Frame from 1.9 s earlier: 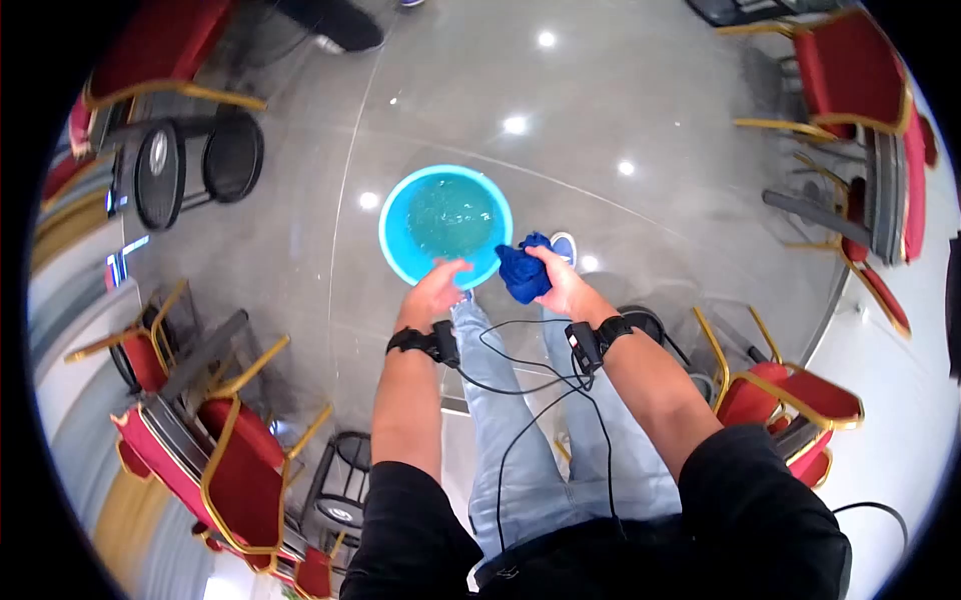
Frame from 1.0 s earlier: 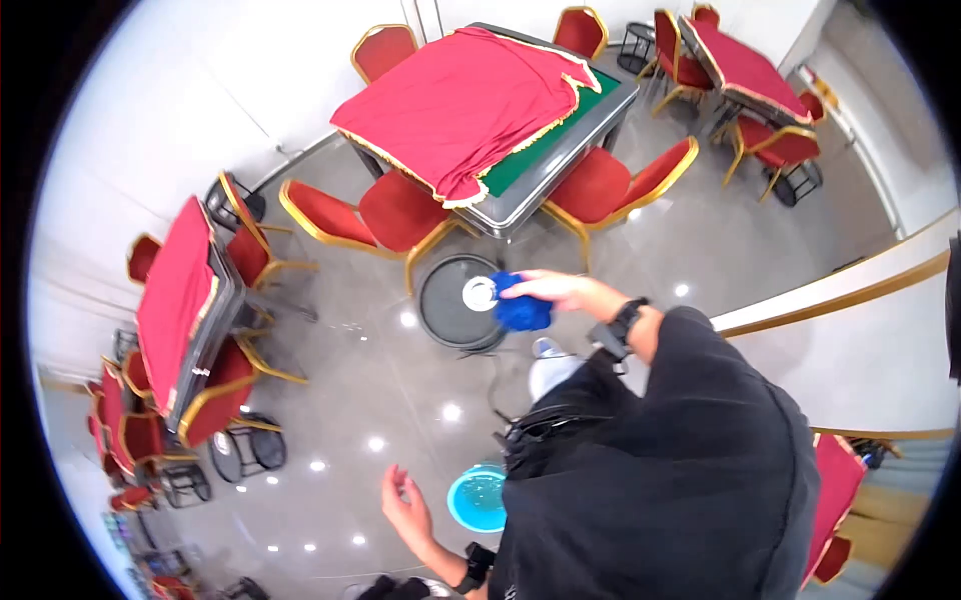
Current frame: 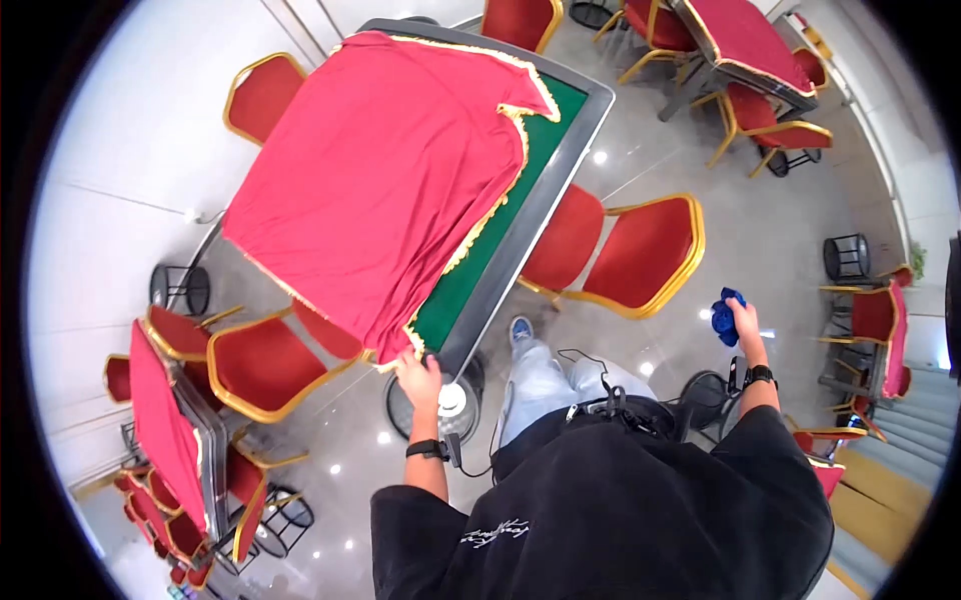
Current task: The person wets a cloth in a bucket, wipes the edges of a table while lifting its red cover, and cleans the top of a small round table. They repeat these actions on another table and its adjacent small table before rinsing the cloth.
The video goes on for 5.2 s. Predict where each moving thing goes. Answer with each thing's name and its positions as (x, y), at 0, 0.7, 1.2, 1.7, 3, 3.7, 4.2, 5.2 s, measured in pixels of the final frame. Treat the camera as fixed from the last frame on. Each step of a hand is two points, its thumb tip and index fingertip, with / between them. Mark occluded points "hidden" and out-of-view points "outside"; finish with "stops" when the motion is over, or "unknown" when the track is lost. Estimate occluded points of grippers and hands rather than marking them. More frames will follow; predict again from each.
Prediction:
blue cleaning cloth: (727, 316) (544, 114) (611, 98) (703, 146) (615, 80) (622, 85) (614, 41) (569, 72)
red table cover with gold fringe: (383, 180) (400, 170) (454, 148) (494, 111) (494, 111) (494, 111) (494, 111) (450, 81)
left hand: (430, 357)/(411, 347) (429, 385)/(426, 384) (433, 411)/(429, 411) (511, 333)/(505, 332) (664, 200)/(657, 204) (654, 332)/(657, 344) (717, 175)/(714, 185) (560, 110)/(557, 115)
right hand: (728, 300)/(724, 302) (547, 124)/(546, 111) (615, 95)/(613, 95) (692, 127)/(691, 139) (604, 63)/(597, 81) (607, 72)/(603, 92) (613, 31)/(596, 41) (570, 75)/(557, 57)

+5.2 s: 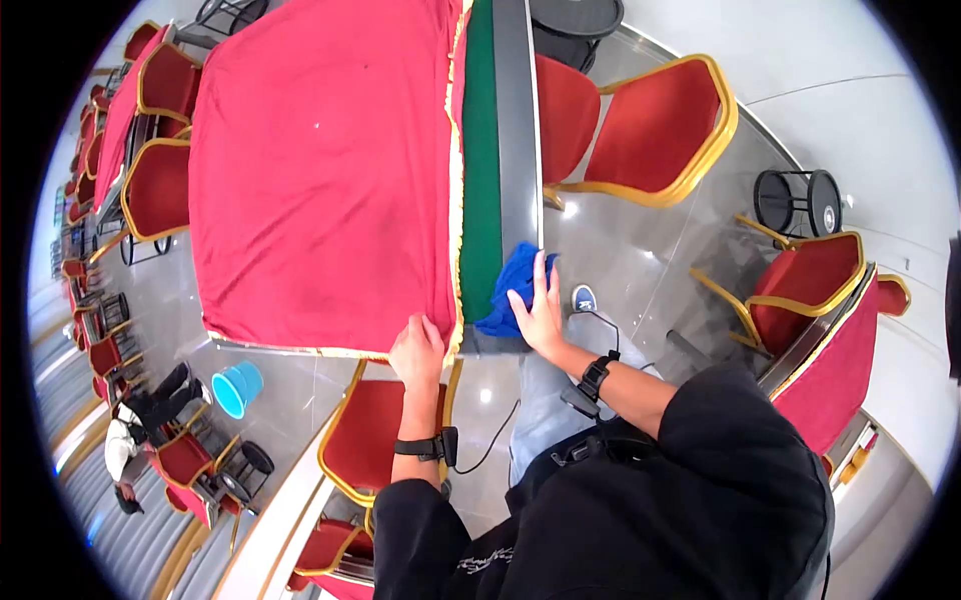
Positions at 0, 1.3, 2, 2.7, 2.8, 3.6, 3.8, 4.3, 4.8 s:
blue cleaning cloth: (515, 289) (538, 182) outside (541, 133) (542, 194) (548, 240) (545, 221) (541, 74) (545, 215)
red table cover with gold fringe: (330, 180) (362, 54) (385, 3) (376, 25) (375, 36) (379, 83) (375, 78) (369, 69) (377, 69)
left hand: (425, 319)/(420, 316) (453, 181)/(435, 159) (474, 60)/(448, 45) (471, 63)/(452, 40) (471, 63)/(452, 41) (465, 152)/(447, 124) stops
right hand: (511, 292)/(545, 252) (530, 174)/(535, 165) outside (546, 117)/(545, 143) (546, 177)/(541, 202) (559, 225)/(545, 230) (540, 202)/(547, 207) (534, 79)/(529, 79) (536, 233)/(544, 218)

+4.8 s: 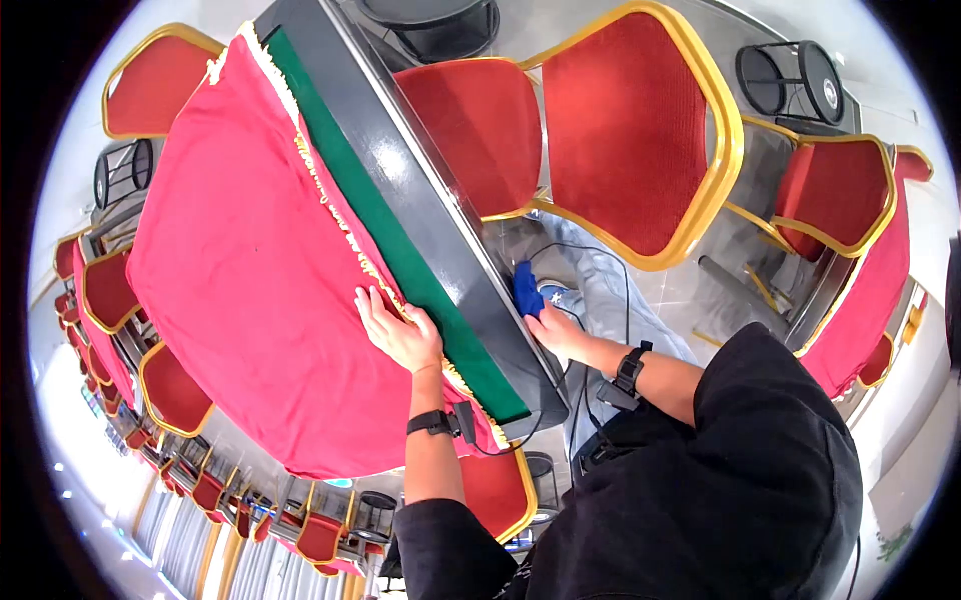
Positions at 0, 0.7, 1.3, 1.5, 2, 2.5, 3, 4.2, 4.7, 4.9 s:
blue cleaning cloth: (527, 289) (500, 232) (426, 90) (423, 117) (421, 100) (444, 131) (525, 254) (542, 239) (484, 203) (504, 251)
red table cover with gold fringe: (263, 285) (258, 279) (254, 273) (249, 274) (240, 273) (246, 294) (254, 315) (280, 379) (245, 296) (236, 279)
dark table drawer: hidden (453, 181) (462, 178) (458, 177) (463, 174) (468, 182) (464, 175) hidden (451, 142) (463, 169)
right hand: (526, 320)/(527, 288) (499, 260)/(507, 227) (412, 115)/(414, 109) (432, 133)/(435, 84) (410, 114)/(431, 104) (433, 155)/(431, 146) (547, 307)/(520, 279) (520, 206)/(511, 218) (477, 213)/(460, 223) (503, 257)/(501, 265)

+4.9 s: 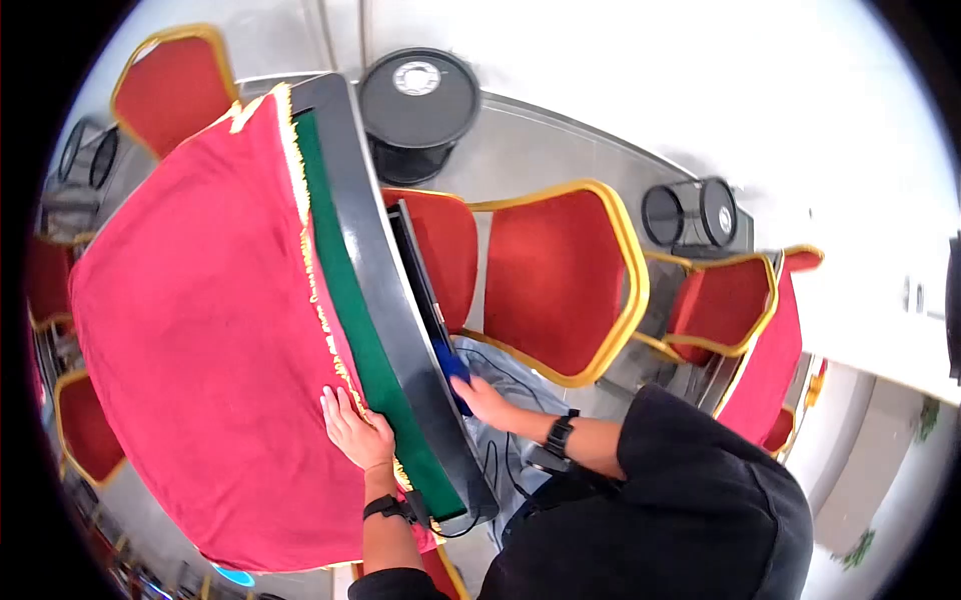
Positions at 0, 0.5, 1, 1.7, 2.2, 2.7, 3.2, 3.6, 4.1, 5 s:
blue cleaning cloth: (452, 371) (409, 247) (436, 291) (462, 383) (476, 429) (521, 501) (385, 234) (313, 130) (435, 112) (665, 87)
red table cover with gold fringe: (210, 345) (211, 337) (206, 347) (213, 345) (219, 382) (246, 404) (253, 395) (245, 374) (255, 368) (255, 369)
left hand: (362, 414)/(336, 390) (364, 414)/(338, 390) (365, 413)/(339, 390) (366, 408)/(338, 386) (370, 422)/(356, 409) (443, 538)/(431, 540) (479, 525)/(472, 524) (487, 522)/(481, 522) (497, 523)/(478, 519) (656, 391)/(646, 386)
right hand: (453, 375)/(447, 382) (408, 250)/(388, 262) (446, 288)/(435, 313) (362, 82)/(335, 106) (478, 432)/(468, 443) (523, 479)/(513, 483) (343, 223)/(361, 208) (289, 168)/(302, 145) (442, 88)/(437, 91) (674, 76)/(648, 72)

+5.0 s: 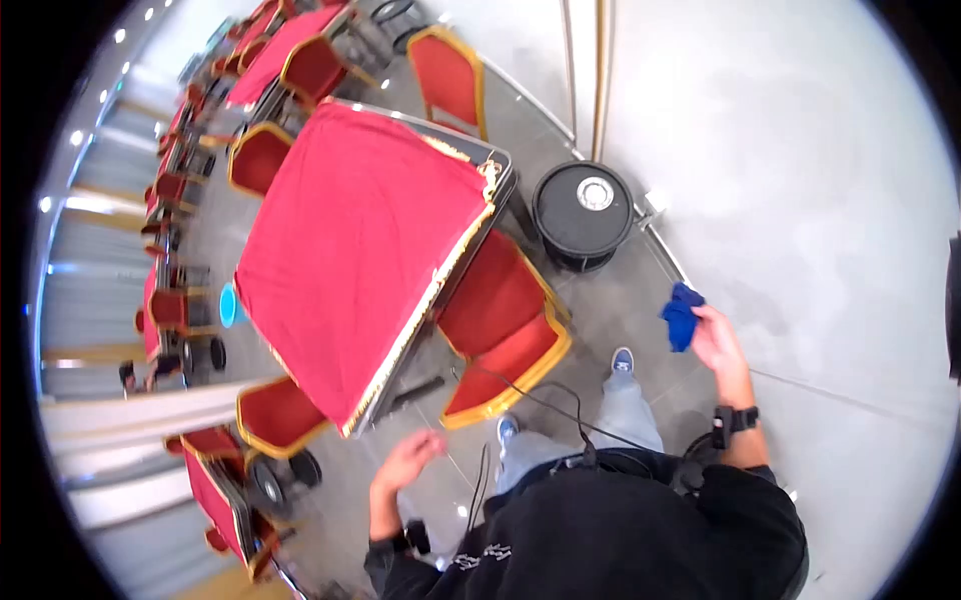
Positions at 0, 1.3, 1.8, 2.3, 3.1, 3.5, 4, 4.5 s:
blue cleaning cloth: (682, 316) (555, 176) (575, 109) (560, 123) (577, 198) (615, 200) (551, 212) (620, 201)
left hand: (435, 448)/(441, 447) (573, 429)/(573, 425) (631, 249)/(627, 247) (490, 176)/(478, 177) (552, 194)/(547, 186) (554, 241)/(540, 248) (550, 233)/(553, 244) (553, 234)/(554, 245)
right hand: (695, 312)/(679, 296) (563, 142)/(548, 145) (590, 102)/(566, 95) (563, 110)/(547, 119) (572, 192)/(576, 189) (616, 215)/(616, 199) (558, 216)/(549, 212) (628, 203)/(625, 190)

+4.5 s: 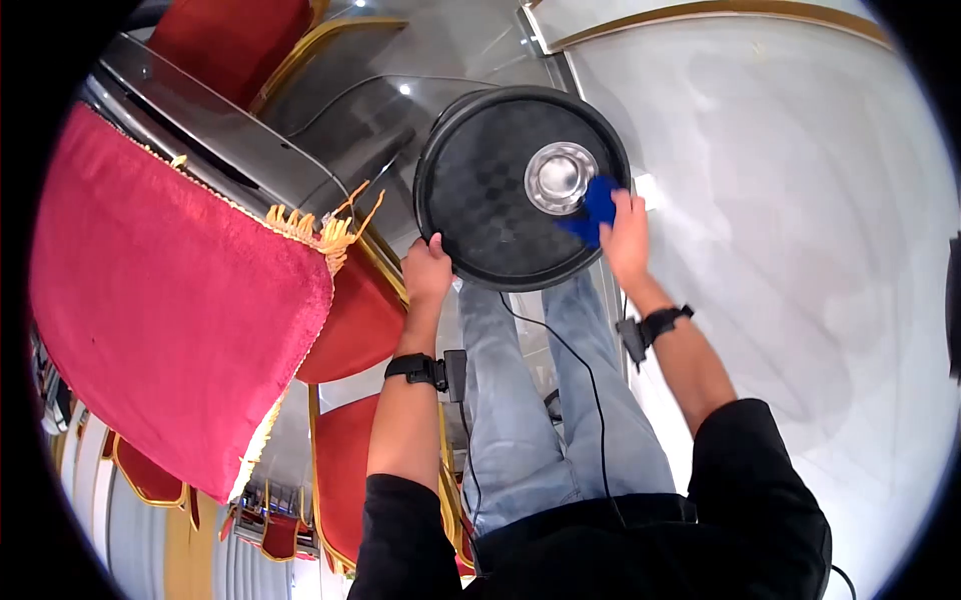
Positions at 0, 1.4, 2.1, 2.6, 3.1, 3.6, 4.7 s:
blue cleaning cloth: (593, 210) (553, 475) (454, 594) (328, 595) (241, 579) (170, 554) hidden
left hand: (437, 234)/(435, 252) (517, 458)/(515, 444) outside/(486, 598) outside outside (168, 574)/(158, 567) unknown
right hand: (608, 223)/(615, 193) (562, 481)/(550, 471) outside/(444, 587) (320, 599)/(322, 588) (231, 582)/(235, 575) (164, 559)/(160, 546) (65, 411)/(65, 401)

